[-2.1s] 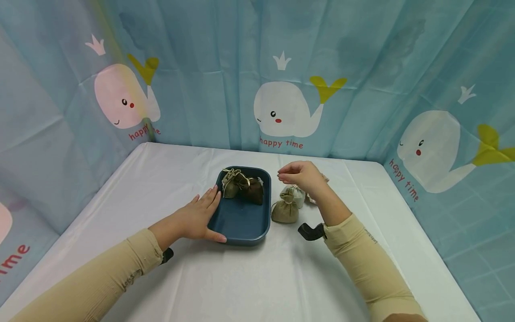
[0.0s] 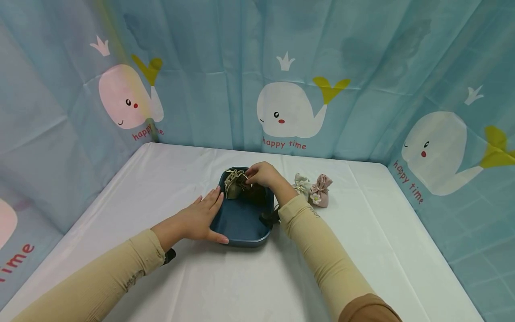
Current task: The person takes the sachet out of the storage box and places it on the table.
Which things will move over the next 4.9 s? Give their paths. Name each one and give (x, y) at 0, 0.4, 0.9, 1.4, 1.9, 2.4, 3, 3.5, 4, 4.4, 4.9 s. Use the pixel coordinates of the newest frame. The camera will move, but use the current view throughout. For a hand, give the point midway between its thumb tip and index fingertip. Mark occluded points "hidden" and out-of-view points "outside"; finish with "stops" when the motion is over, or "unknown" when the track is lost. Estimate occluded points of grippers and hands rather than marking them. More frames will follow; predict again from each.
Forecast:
dark brown drawstring sachet: (256, 193) (256, 193) (256, 194) (255, 194) (252, 195) (253, 188) (258, 183) (269, 179) (288, 181) (302, 187) (316, 193)
right hand: (240, 180) (240, 181) (240, 185) (243, 181) (246, 179) (249, 172) (256, 168) (269, 164) (289, 165) (305, 172) (320, 177)

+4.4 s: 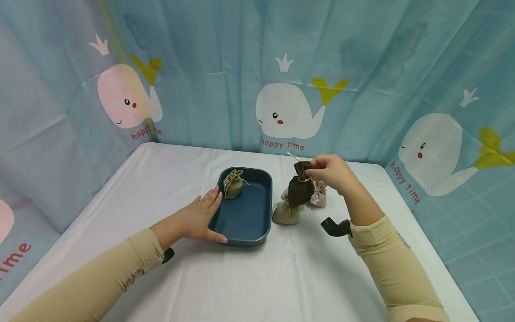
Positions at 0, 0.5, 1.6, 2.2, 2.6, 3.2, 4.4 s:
dark brown drawstring sachet: (300, 187) (314, 193) (314, 211) (311, 212) (311, 212) (312, 207) (312, 207)
right hand: (303, 172) (318, 177) (315, 196) (309, 199) (309, 197) (313, 190) (275, 166)

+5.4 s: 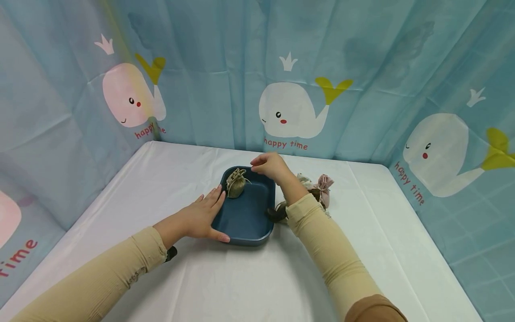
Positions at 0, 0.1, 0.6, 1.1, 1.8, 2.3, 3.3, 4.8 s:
khaki drawstring sachet: (236, 184) (236, 184) (236, 184) (236, 184) (236, 185) (237, 182) (260, 174) (335, 194)
right hand: (245, 167) (243, 167) (236, 172) (233, 175) (234, 173) (235, 169) (261, 155) (341, 175)

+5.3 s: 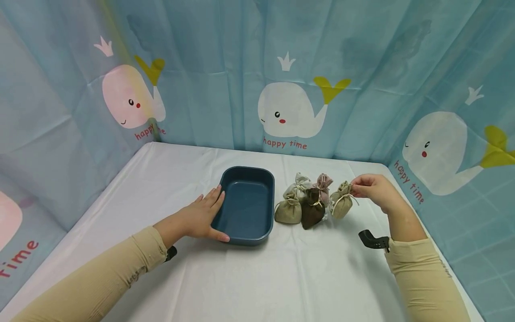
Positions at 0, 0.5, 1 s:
right hand: (348, 188) (339, 192) (331, 194)

